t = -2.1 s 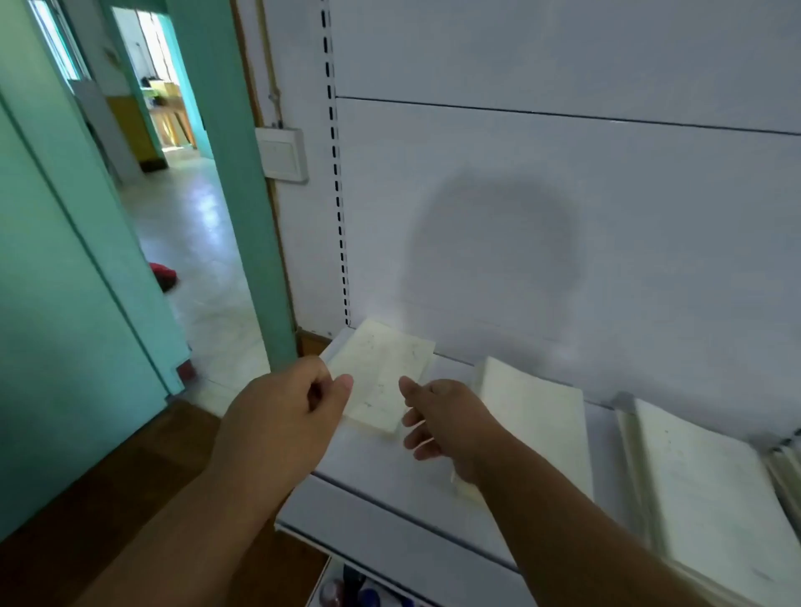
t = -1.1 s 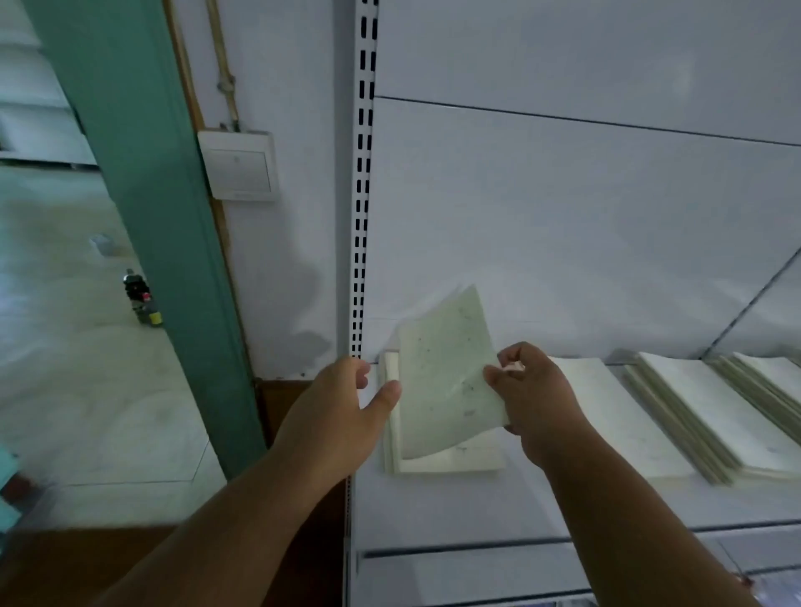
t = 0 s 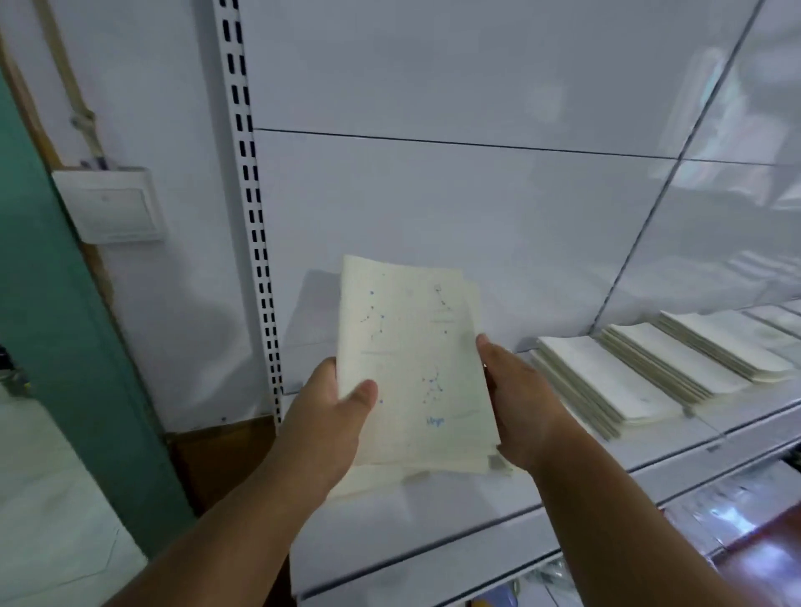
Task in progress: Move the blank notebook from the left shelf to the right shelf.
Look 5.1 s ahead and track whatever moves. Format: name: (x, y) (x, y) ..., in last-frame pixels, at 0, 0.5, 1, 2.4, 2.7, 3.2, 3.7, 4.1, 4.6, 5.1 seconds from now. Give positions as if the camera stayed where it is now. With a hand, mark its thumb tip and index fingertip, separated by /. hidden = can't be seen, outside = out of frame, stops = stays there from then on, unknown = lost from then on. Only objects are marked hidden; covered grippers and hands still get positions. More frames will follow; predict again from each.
cream notebook with blue constellations: (413, 363) (581, 361) (600, 380) (608, 373) stops
cream notebook with red constellations: hidden (350, 433) (350, 433) (363, 430) (350, 424) (311, 387) (348, 375) (478, 355) (499, 394) (492, 396)
stack of red-patterned cream notebooks: (518, 393) (518, 393) (518, 393) (518, 393) (518, 393) (518, 393) (518, 393) (518, 393) (518, 393) (539, 441)
left hand: (368, 369)/(366, 360) (552, 374)/(548, 383) (609, 388)/(576, 380) (300, 418)/(291, 436) (313, 414)/(302, 423) (254, 403)/(256, 394) (293, 402)/(284, 386) (437, 367)/(430, 345) (501, 398)/(480, 398) (489, 381)/(492, 393)
right hand: (476, 335)/(444, 366) (607, 340)/(606, 345) (618, 359)/(619, 356) (410, 427)/(416, 416) (390, 422)/(387, 412) (386, 437)/(405, 426) (401, 367)/(386, 365) (537, 318)/(513, 350) (518, 373)/(531, 377) (516, 392)/(521, 382)

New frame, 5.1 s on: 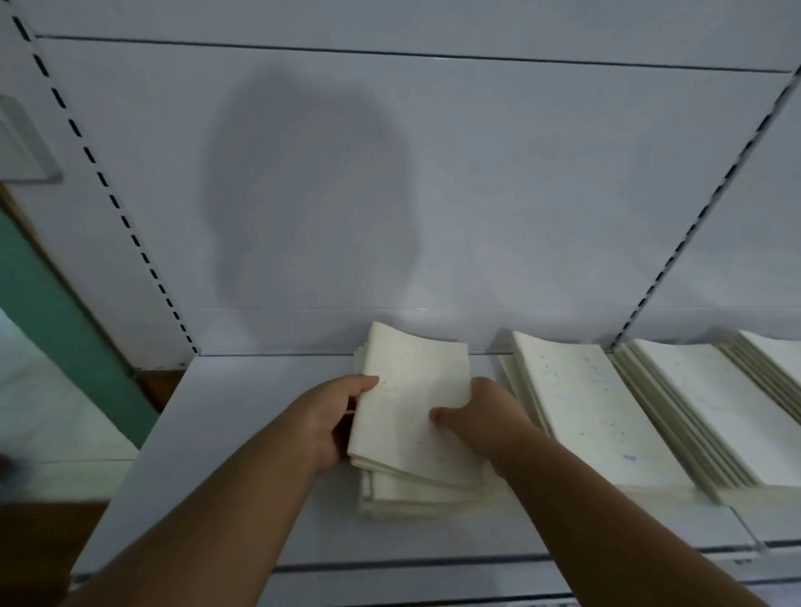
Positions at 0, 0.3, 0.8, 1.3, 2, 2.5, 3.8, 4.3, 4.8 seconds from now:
cream notebook with red constellations: (413, 403) (370, 402) hidden hidden hidden hidden hidden hidden hidden
stack of red-patterned cream notebooks: (416, 482) (357, 414) (123, 378) (106, 380) (90, 382) (126, 388) (177, 387) (184, 419) (167, 434)
left hand: (384, 388)/(387, 404) (346, 387)/(331, 369) (151, 381)/(157, 317) (149, 340)/(146, 311) (78, 323)/(138, 323) (157, 363)/(159, 342) (187, 385)/(188, 391) (191, 406)/(174, 431) (170, 395)/(169, 394)
right hand: (430, 408)/(455, 394) (391, 361)/(406, 380) (212, 334)/(257, 319) (266, 310)/(240, 319) (276, 322)/(250, 314) (235, 362)/(256, 343) (227, 367)/(274, 382) (224, 407)/(271, 422) (236, 392)/(275, 418)

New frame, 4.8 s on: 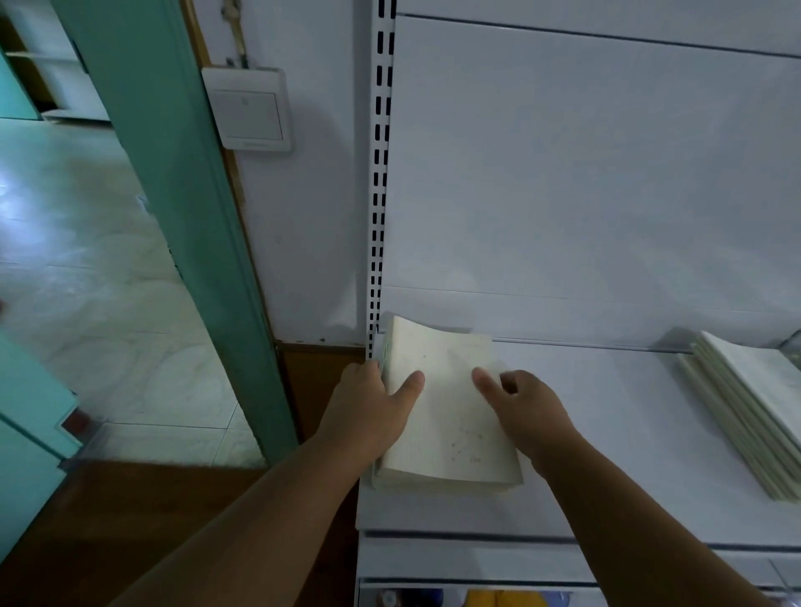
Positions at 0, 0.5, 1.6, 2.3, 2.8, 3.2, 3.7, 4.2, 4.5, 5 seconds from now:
left hand: (423, 369)/(389, 368) (409, 381)/(392, 348) (405, 494)/(389, 450) (403, 484)/(390, 453) (405, 477)/(386, 457) (418, 478)/(384, 459) (388, 362)/(388, 359) (395, 350)/(392, 330) (393, 316)/(397, 306) (400, 331)/(412, 325)
right hand: (471, 371)/(487, 399) (500, 372)/(491, 362) (483, 502)/(513, 471) (485, 492)/(511, 482) (485, 488)/(518, 483) (482, 490)/(518, 482) (527, 378)/(510, 380) (494, 353)/(484, 347) (492, 325)/(472, 334) (480, 336)/(461, 334)

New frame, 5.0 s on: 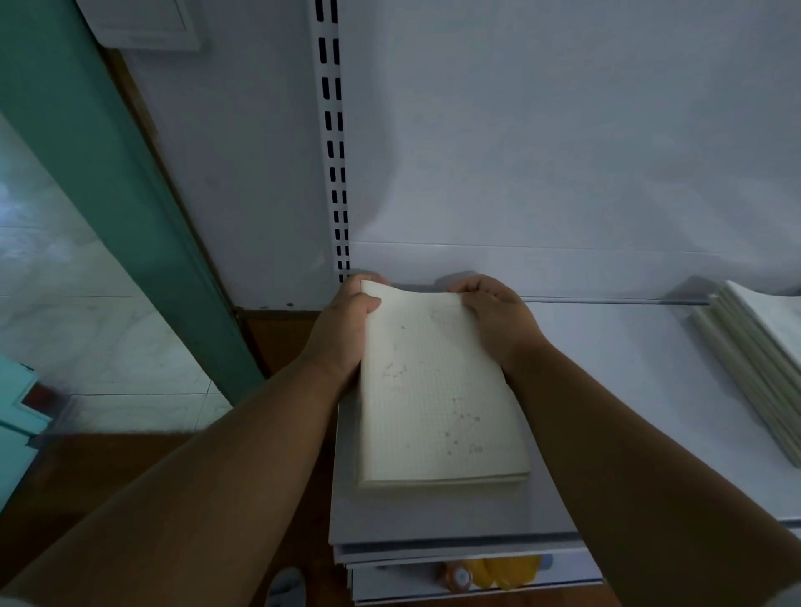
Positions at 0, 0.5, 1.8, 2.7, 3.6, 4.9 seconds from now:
stack of blue-patterned cream notebooks: (761, 357) (761, 357) (761, 357) (761, 357) (761, 357) (705, 376)
left hand: (374, 298)/(390, 289) (383, 355)/(363, 310) (391, 493)/(364, 456) (371, 344)/(365, 328) (428, 353)/(428, 293) outside/(774, 353)
right hand: (472, 298)/(450, 298) (484, 377)/(496, 341) (488, 490)/(525, 487) (502, 339)/(478, 342) (629, 352)/(615, 319) outside

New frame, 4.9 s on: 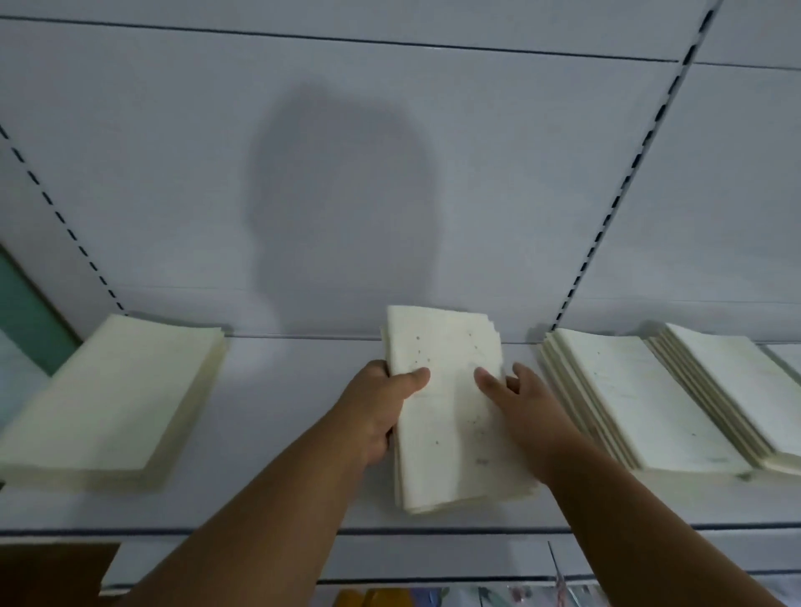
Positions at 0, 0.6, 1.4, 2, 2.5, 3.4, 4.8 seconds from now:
stack of blue-patterned cream notebooks: (453, 407) (267, 388) (236, 398) (230, 405) (251, 403) (300, 400) (270, 401)
left hand: (428, 378)/(425, 375) (252, 387)/(237, 308) (208, 389)/(217, 339) (210, 387)/(182, 295) (196, 390)/(209, 350) (277, 366)/(251, 394) (242, 415)/(211, 440)
right hand: (475, 365)/(499, 360) (311, 352)/(323, 331) (345, 332)/(316, 321) (317, 321)/(332, 309) (287, 403)/(327, 359) (304, 376)/(339, 407) (291, 427)/(336, 458)

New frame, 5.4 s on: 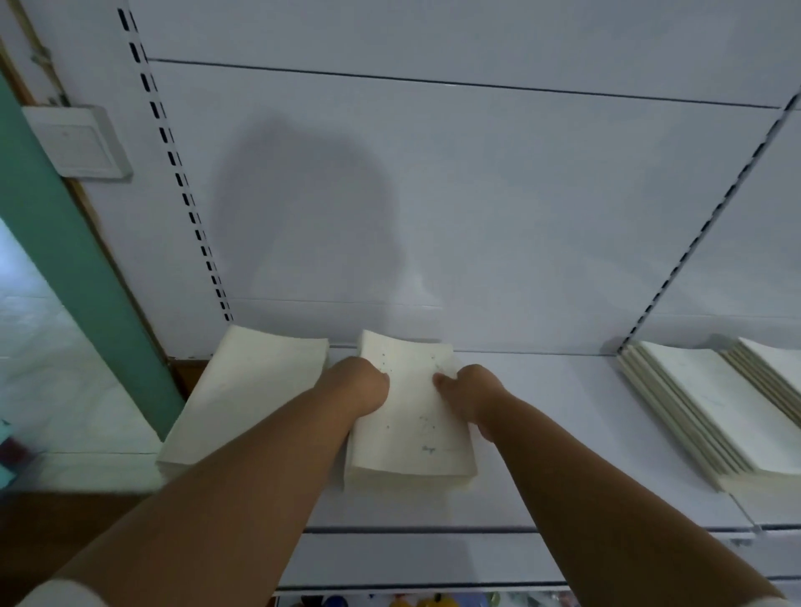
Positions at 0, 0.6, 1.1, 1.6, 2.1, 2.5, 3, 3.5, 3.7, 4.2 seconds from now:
stack of dark-dotted cream notebooks: (713, 411) (713, 411) (713, 411) (713, 411) (714, 404) (702, 386) (681, 385) (683, 388) (690, 389) (708, 397)
left hand: (386, 371)/(363, 377) (378, 376)/(359, 383) (454, 358)/(432, 342) (690, 400)/(651, 383) (726, 374)/(673, 381) (694, 358)/(671, 335) (676, 343)/(614, 307) (645, 326)/(621, 307) (631, 334)/(643, 337) (718, 379)/(625, 317)
right hand: (435, 369)/(450, 384) (432, 369)/(443, 383) (520, 363)/(532, 363) (731, 378)/(736, 367) (728, 401)/(727, 388) (719, 337)/(699, 338) (759, 322)/(693, 348) (719, 322)/(682, 350) (715, 329)/(694, 332) (786, 339)/(695, 335)

